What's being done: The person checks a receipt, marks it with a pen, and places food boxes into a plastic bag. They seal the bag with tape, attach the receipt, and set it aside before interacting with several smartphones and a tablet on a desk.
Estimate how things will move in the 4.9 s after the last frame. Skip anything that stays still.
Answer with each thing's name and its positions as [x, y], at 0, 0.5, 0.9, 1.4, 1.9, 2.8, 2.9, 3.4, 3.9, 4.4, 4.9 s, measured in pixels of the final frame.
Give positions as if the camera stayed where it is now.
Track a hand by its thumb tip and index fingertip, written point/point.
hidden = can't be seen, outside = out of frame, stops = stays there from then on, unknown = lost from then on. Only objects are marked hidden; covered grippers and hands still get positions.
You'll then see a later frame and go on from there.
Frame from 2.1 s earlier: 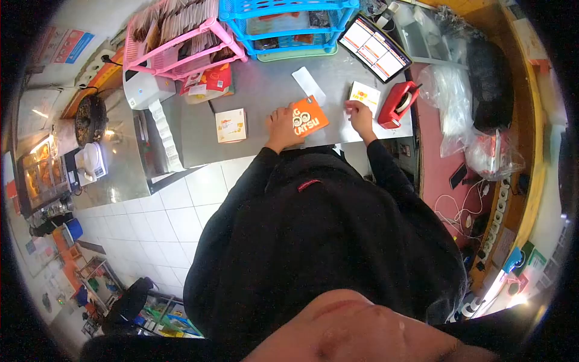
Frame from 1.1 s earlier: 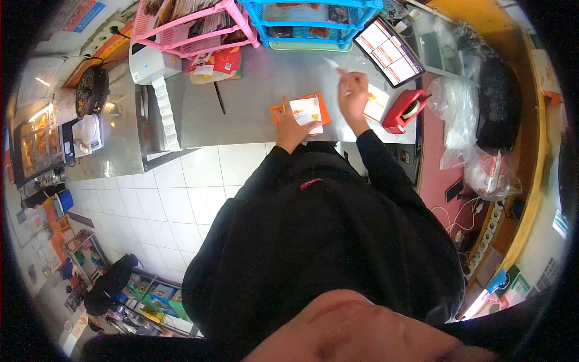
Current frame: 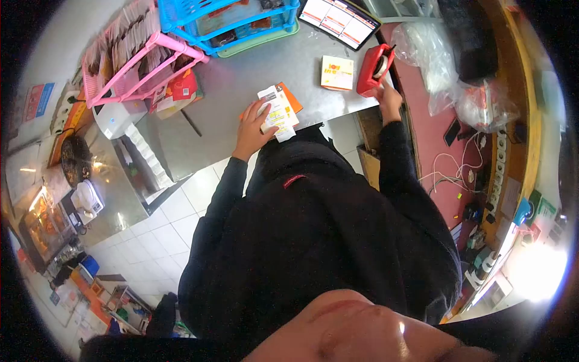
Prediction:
orange Mang Katsu food box: [271, 108] [271, 108] [271, 108] [271, 108] [271, 108] [281, 103] [282, 102] [291, 99] [310, 94] stops
small white and yellow food box: [277, 114] [276, 113] [276, 115] [278, 108] [276, 110] [286, 100] [287, 99] [297, 96] stops
white paper receipt: [277, 114] [275, 112] [271, 108] [277, 107] [278, 108] [287, 100] [289, 99] [299, 97] stops
clear plastic bag: hidden hidden hidden hidden hidden hidden hidden hidden hidden [435, 65] [479, 51]
left hand: [276, 129]/[270, 105] [276, 134]/[268, 107] [275, 133]/[265, 103] [277, 131]/[265, 100] [245, 115]/[230, 112] [266, 90]/[250, 97] [268, 89]/[251, 96] [279, 84]/[268, 90] [272, 93]/[257, 90] [289, 71]/[263, 73] [357, 44]/[345, 36]
right hand: [381, 81]/[379, 85] [356, 122]/[358, 124] [268, 124]/[282, 107] [298, 97]/[303, 107] [298, 91]/[302, 85] [295, 80]/[298, 90] [296, 80]/[301, 89] [309, 78]/[313, 87] [399, 49]/[397, 51] [438, 64]/[436, 61] [481, 46]/[477, 42]

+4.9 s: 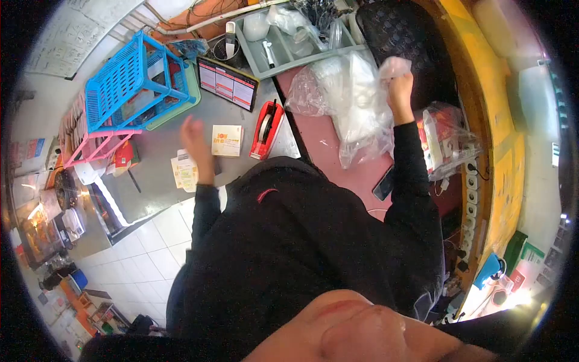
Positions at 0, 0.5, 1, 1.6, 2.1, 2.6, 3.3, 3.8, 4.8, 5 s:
clear plastic bag: [391, 74] [329, 101] [315, 103] [263, 119] [267, 125] [264, 136] [261, 144] [257, 121] [246, 125] [258, 148]
left hand: [200, 126]/[195, 118] [250, 97]/[280, 90] [261, 114]/[267, 113] [261, 114]/[270, 103] [252, 122]/[259, 109] [264, 131]/[266, 115] [267, 142]/[269, 137] [254, 120]/[251, 115] [207, 112]/[204, 112] [202, 148]/[212, 140]
right hand: [394, 66]/[387, 63] [383, 63]/[382, 69] [374, 68]/[370, 68] [268, 135]/[278, 123] unknown

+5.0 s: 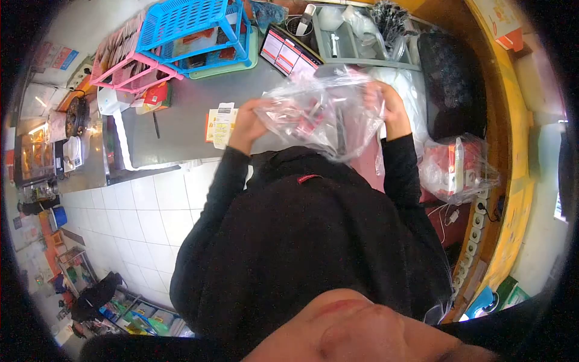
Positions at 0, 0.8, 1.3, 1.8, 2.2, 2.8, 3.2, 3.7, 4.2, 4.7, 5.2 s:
orange Mang Katsu food box: [219, 127] [219, 127] [216, 125] [217, 85] [217, 85] [222, 83] [183, 86] [219, 135] stops
small white and yellow food box: [222, 126] [222, 126] [220, 123] [219, 71] [212, 72] [243, 95] [243, 95] [243, 95] [224, 84] [218, 90] [218, 90]
small white and yellow food box: [272, 109] [272, 109] [272, 109] [272, 109] [272, 109] [272, 109] [272, 109] [272, 109] [272, 109] [252, 96] [195, 128]
white paper receipt: [223, 126] [223, 126] [222, 125] [220, 72] [214, 73] [264, 99] stops
clear plastic bag: [320, 116] [241, 89] [182, 125] [177, 137] [187, 143] [194, 139] [205, 142] [209, 139] [208, 139] [202, 137] [196, 138]
left hand: [262, 98]/[274, 95] [220, 100]/[208, 69] [168, 157]/[164, 134] [161, 163]/[157, 138] [169, 166]/[168, 141] [179, 166]/[168, 132] [193, 168]/[179, 133] [197, 162]/[184, 126] [195, 158]/[183, 128] [187, 151]/[181, 126] [184, 153]/[178, 127]
right hand: [372, 82]/[364, 66] [288, 101]/[287, 61] [223, 132]/[230, 135] [219, 101]/[235, 90] [220, 87]/[214, 57] [223, 94]/[210, 69] [178, 109]/[178, 71] [208, 145]/[202, 117] [232, 100]/[228, 70] [243, 111]/[249, 78] [206, 145]/[187, 123]

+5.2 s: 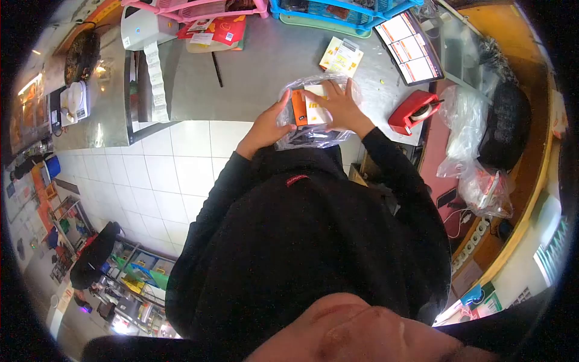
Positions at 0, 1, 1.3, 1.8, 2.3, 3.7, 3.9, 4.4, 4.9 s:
orange Mang Katsu food box: [312, 108] [312, 108] [312, 108] [312, 108] [312, 108] [312, 108] [312, 108] [310, 102] [378, 88]
small white and yellow food box: [341, 57] [342, 55] [350, 69] [340, 93] [335, 99] [330, 102] [321, 104] [329, 106] [396, 88]
white paper receipt: [343, 57] [350, 66] [353, 70] [350, 94] [344, 99] hidden hidden [332, 106] [396, 89]
clear plastic bag: [317, 113] [322, 113] [321, 113] [317, 114] [316, 115] [313, 117] [320, 116] [329, 112] [404, 93]
left hand: [293, 128]/[286, 89] [292, 122]/[287, 87] [296, 120]/[290, 84] [307, 121]/[292, 81] [304, 125]/[289, 83] [299, 129]/[284, 84] [291, 132]/[283, 87] [259, 111]/[282, 100] [360, 75]/[370, 64]
right hand: [321, 122]/[304, 90] [336, 68]/[343, 34] [354, 91]/[351, 41] [348, 120]/[354, 51] [342, 125]/[341, 57] [338, 133]/[322, 68] [327, 124]/[305, 88] [390, 134]/[398, 121] [465, 89]/[465, 85]

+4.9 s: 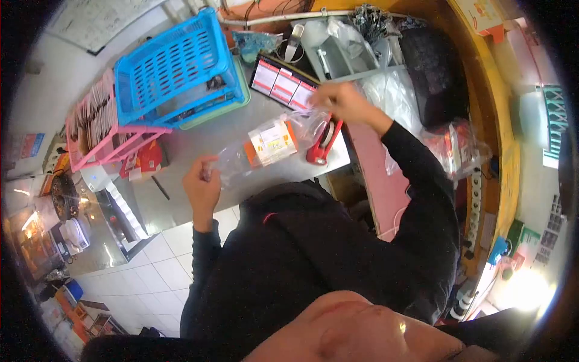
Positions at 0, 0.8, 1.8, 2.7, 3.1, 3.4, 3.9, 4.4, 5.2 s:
clear plastic bag: [270, 148] [272, 131] [272, 131] [272, 131] [272, 131] [272, 131] [252, 147] [268, 159] [268, 162]
thin clear plastic glove: [348, 43] [349, 42] [348, 31] [371, 48] [375, 60] [386, 56] [240, 151] hidden hidden
left hand: [212, 169]/[213, 157] [232, 142]/[230, 129] [238, 144]/[238, 129] [348, 58]/[350, 56] [359, 83]/[357, 66] [245, 150]/[219, 138] [234, 160]/[230, 152] [238, 188]/[199, 163] [248, 197]/[205, 167]
right hand: [322, 100]/[320, 95] [355, 55]/[360, 58] [351, 23]/[353, 23] [378, 38]/[373, 39] [369, 65]/[361, 61] [390, 64]/[379, 53] [242, 170]/[238, 170] [311, 150]/[299, 152] [284, 166]/[277, 153]

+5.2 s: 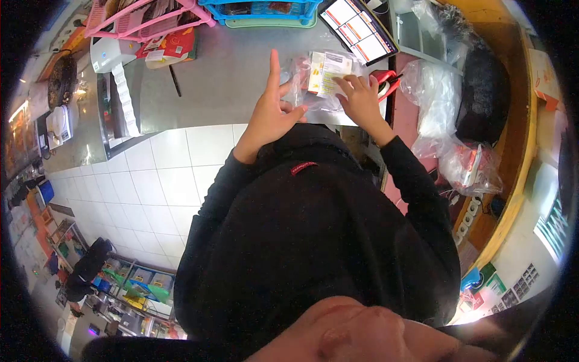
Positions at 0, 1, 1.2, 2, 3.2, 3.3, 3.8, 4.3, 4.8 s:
orange Mang Katsu food box: [321, 76] [321, 76] [321, 76] hidden [296, 77] [303, 82] [374, 10] [307, 77] [334, 85]
small white and yellow food box: [329, 74] [329, 74] [329, 74] hidden [390, 113] [448, 141] [439, 31] [317, 88] [331, 88]
small white and yellow food box: hidden hidden hidden hidden [341, 104] [374, 109] hidden hidden hidden
white paper receipt: [333, 74] [333, 74] [333, 74] hidden hidden [480, 120] hidden hidden hidden
clear plastic bag: [324, 85] [319, 85] [319, 85] [306, 91] [360, 112] [379, 123] [418, 32] [316, 87] [330, 83]
thin clear plastic glove: hidden hidden hidden hidden [265, 135] [272, 175] hidden hidden hidden
left hand: [303, 106]/[269, 53] [296, 108]/[270, 57] [282, 103]/[261, 58] [301, 107]/[307, 77] [295, 100]/[313, 89] [311, 106]/[334, 86] [336, 63]/[348, 47] [323, 95]/[321, 86] [330, 91]/[328, 90]
right hand: [338, 97]/[336, 81] [359, 94]/[353, 85] [368, 97]/[367, 89] [315, 97]/[318, 85] [434, 163]/[451, 135] [488, 217]/[507, 176] [460, 44]/[456, 26] [316, 87]/[319, 85] [399, 20]/[398, 21]

